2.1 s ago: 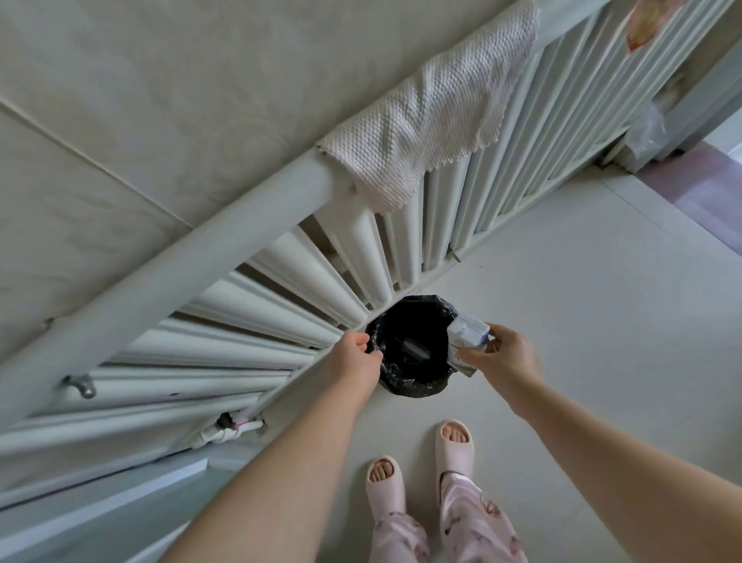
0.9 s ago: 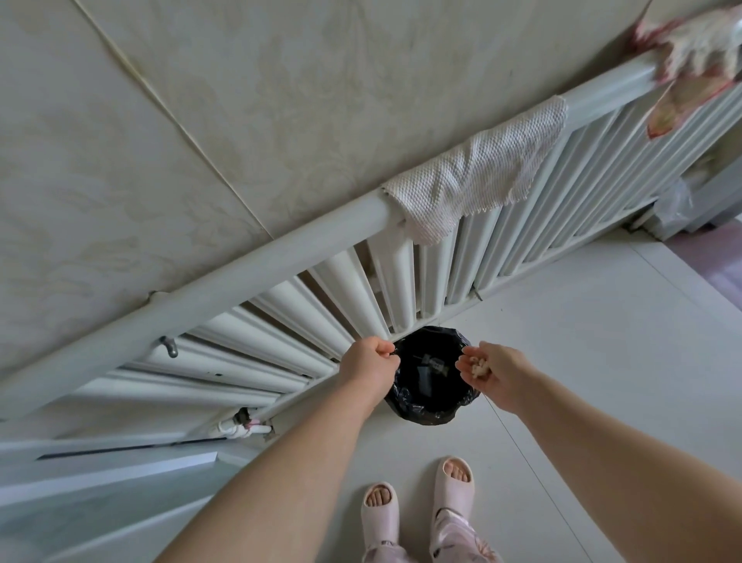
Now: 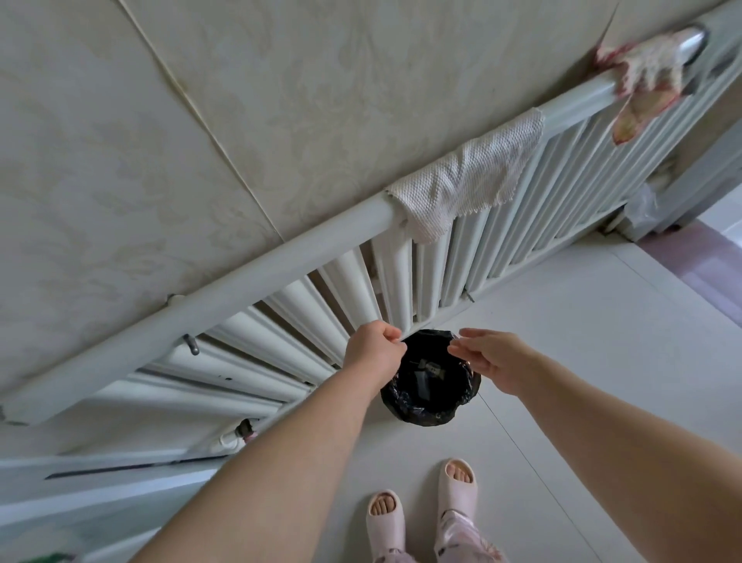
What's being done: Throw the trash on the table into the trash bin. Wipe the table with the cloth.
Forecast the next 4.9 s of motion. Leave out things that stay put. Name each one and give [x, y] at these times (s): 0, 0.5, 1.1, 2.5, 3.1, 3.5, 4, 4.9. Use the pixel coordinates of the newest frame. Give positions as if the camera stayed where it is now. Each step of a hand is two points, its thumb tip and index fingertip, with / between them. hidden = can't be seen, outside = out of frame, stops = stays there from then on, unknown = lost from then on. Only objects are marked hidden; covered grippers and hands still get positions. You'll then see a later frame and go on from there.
pink-edged cleaning cloth: [645, 81] [645, 81] [645, 81] [669, 79] [707, 131] outside hidden hidden
left hand: [400, 340]/[400, 333] [401, 321]/[408, 332] [520, 241]/[536, 247] [675, 58]/[674, 33] [723, 98]/[721, 104] outside unknown
right hand: [459, 347]/[455, 336] [471, 337]/[467, 342] [649, 290]/[645, 283] outside outside outside unknown

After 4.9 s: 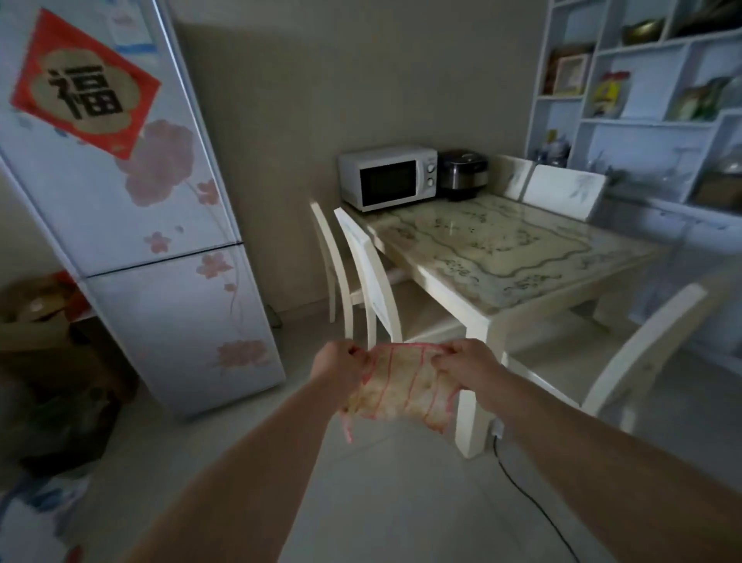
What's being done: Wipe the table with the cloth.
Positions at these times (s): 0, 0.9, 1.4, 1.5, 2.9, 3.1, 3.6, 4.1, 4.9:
pink-edged cleaning cloth: [400, 383] [466, 267] [490, 263] [489, 268] [438, 245] [435, 243] [417, 229] [405, 216] [421, 216]
left hand: [361, 354]/[367, 369] [443, 260]/[452, 261] [467, 265]/[470, 267] [471, 267]/[471, 269] [454, 252]/[438, 244] [452, 249]/[431, 244] [432, 233]/[414, 232] [421, 222]/[403, 219] [433, 224]/[431, 218]
right hand: [435, 362]/[429, 358] [491, 263]/[488, 260] [520, 267]/[511, 266] [523, 270]/[517, 271] [490, 259]/[487, 263] [488, 248]/[483, 250] [458, 232]/[454, 230] [446, 224]/[442, 222] [475, 231]/[470, 230]

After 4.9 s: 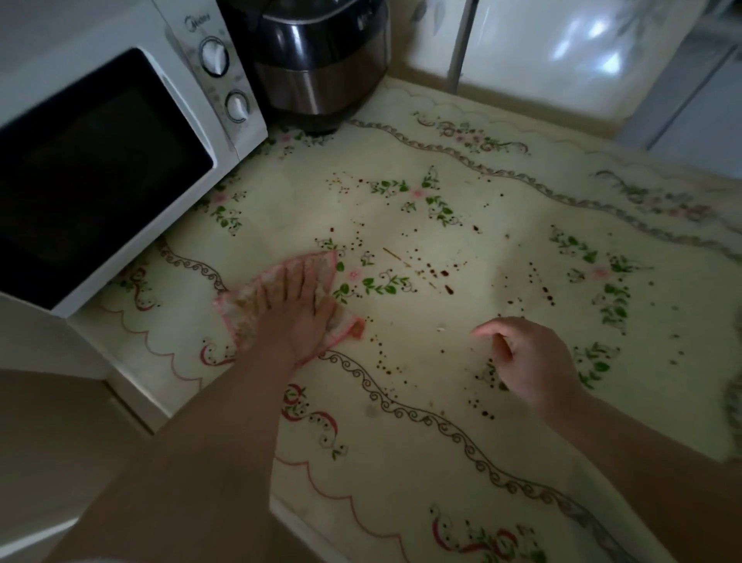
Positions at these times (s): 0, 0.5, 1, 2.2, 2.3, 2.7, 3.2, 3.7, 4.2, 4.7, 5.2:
pink-edged cleaning cloth: [288, 309] [372, 337] [470, 384] [497, 470] [491, 470] [404, 441] [299, 373] [273, 289] [302, 232] [403, 267] [520, 339]
left hand: [329, 295]/[308, 262] [416, 333]/[397, 290] [518, 385]/[504, 336] [534, 488]/[503, 429] [530, 487]/[495, 429] [443, 443]/[401, 397] [334, 370]/[287, 338] [310, 285]/[267, 256] [336, 233]/[309, 204] [439, 277]/[422, 235] [558, 367]/[548, 309]
right hand: [494, 338]/[474, 333] [579, 379]/[553, 373] [639, 442]/[610, 399] outside/[732, 541] outside [659, 493]/[620, 449] [475, 400]/[444, 376] [437, 354]/[402, 332] [435, 343]/[396, 315] [557, 344]/[535, 293] [738, 467]/[717, 396]

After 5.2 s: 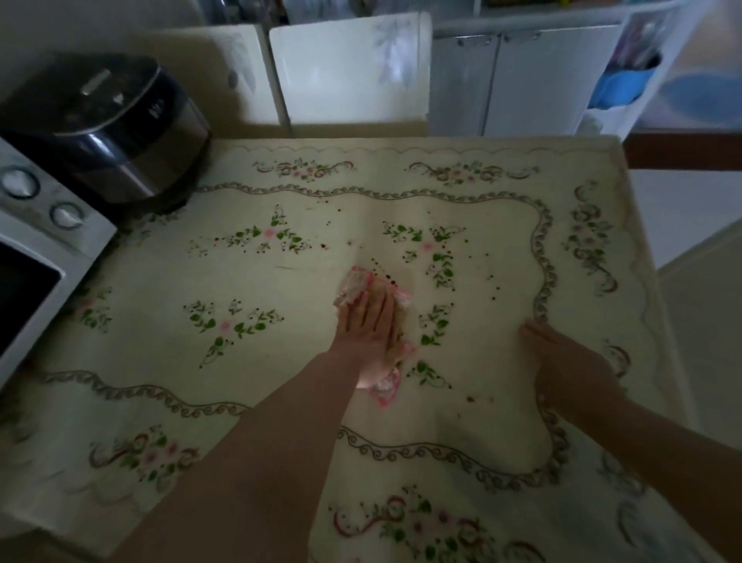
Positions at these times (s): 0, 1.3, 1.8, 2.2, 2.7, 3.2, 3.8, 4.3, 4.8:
pink-edged cleaning cloth: [373, 327] [356, 440] [456, 436] [540, 481] [675, 556] outside [591, 506] [675, 536] outside
left hand: [407, 338]/[388, 293] [363, 449]/[350, 420] [457, 453]/[467, 418] [522, 490]/[532, 459] outside/[666, 531] [532, 537]/[496, 540] [611, 492]/[593, 482] [681, 532]/[667, 503] [605, 546]/[579, 536]
right hand: [546, 363]/[519, 313] [638, 458]/[600, 407] [630, 472]/[603, 402] [733, 469]/[687, 429] outside/[733, 486] [729, 509]/[730, 532] [723, 532]/[694, 535] [729, 536]/[699, 539] [740, 555]/[708, 559]

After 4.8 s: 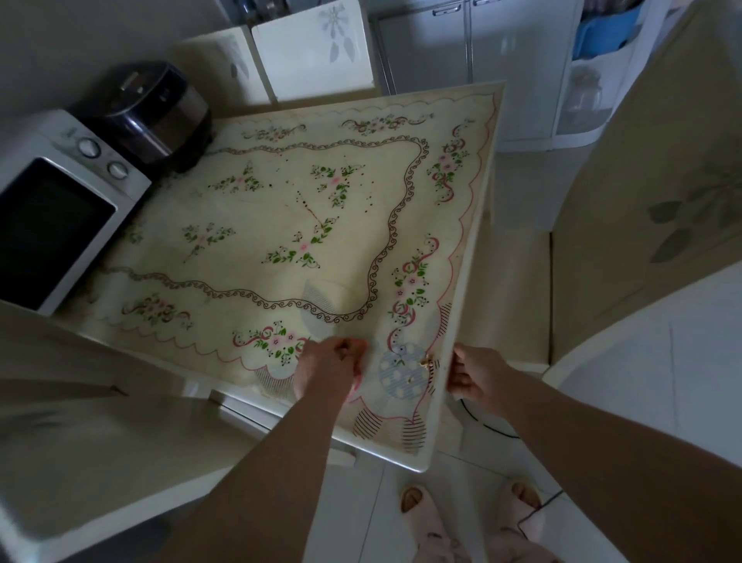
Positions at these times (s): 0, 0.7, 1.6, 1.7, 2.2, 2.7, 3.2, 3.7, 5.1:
pink-edged cleaning cloth: [347, 369] [447, 370] [430, 329] [432, 322] [506, 289] outside outside outside [471, 68]
small yellowish food crumbs: [427, 361] hidden [526, 379] [537, 379] [668, 423] outside outside outside outside
left hand: [361, 341]/[356, 342] [450, 351]/[448, 334] [435, 298]/[439, 314] [435, 298]/[441, 313] [530, 241]/[524, 282] outside outside outside [465, 57]/[470, 76]
right hand: [447, 352]/[438, 361] [465, 367]/[451, 361] [512, 344]/[503, 350] [524, 338]/[500, 342] [643, 333]/[606, 331] outside outside outside outside

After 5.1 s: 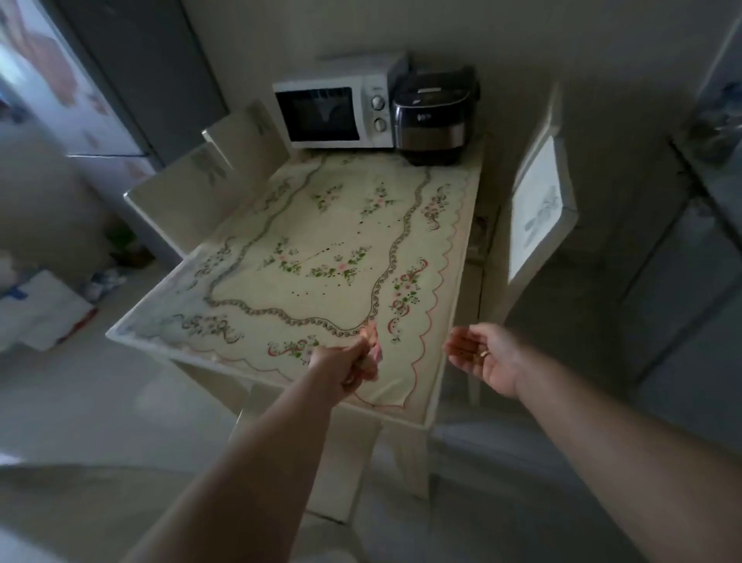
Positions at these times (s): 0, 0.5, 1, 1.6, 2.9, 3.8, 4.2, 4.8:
pink-edged cleaning cloth: [364, 353] [356, 338] [327, 360] [268, 338] [311, 266] [401, 314] [394, 354] [378, 323]
small yellowish food crumbs: [483, 354] [441, 327] [399, 305] [360, 296] hidden hidden hidden hidden
left hand: [368, 341]/[367, 356] [344, 332]/[349, 341] [355, 354]/[353, 322] [282, 322]/[263, 308] [336, 260]/[320, 246] [429, 314]/[408, 289] [429, 352]/[393, 328] [413, 317]/[373, 301]
right hand: [467, 329]/[450, 337] [426, 310]/[413, 320] [387, 295]/[375, 300] [352, 287]/[340, 293] [395, 273]/[385, 276] [474, 297]/[461, 298] [471, 311]/[461, 316] [466, 278]/[457, 280]

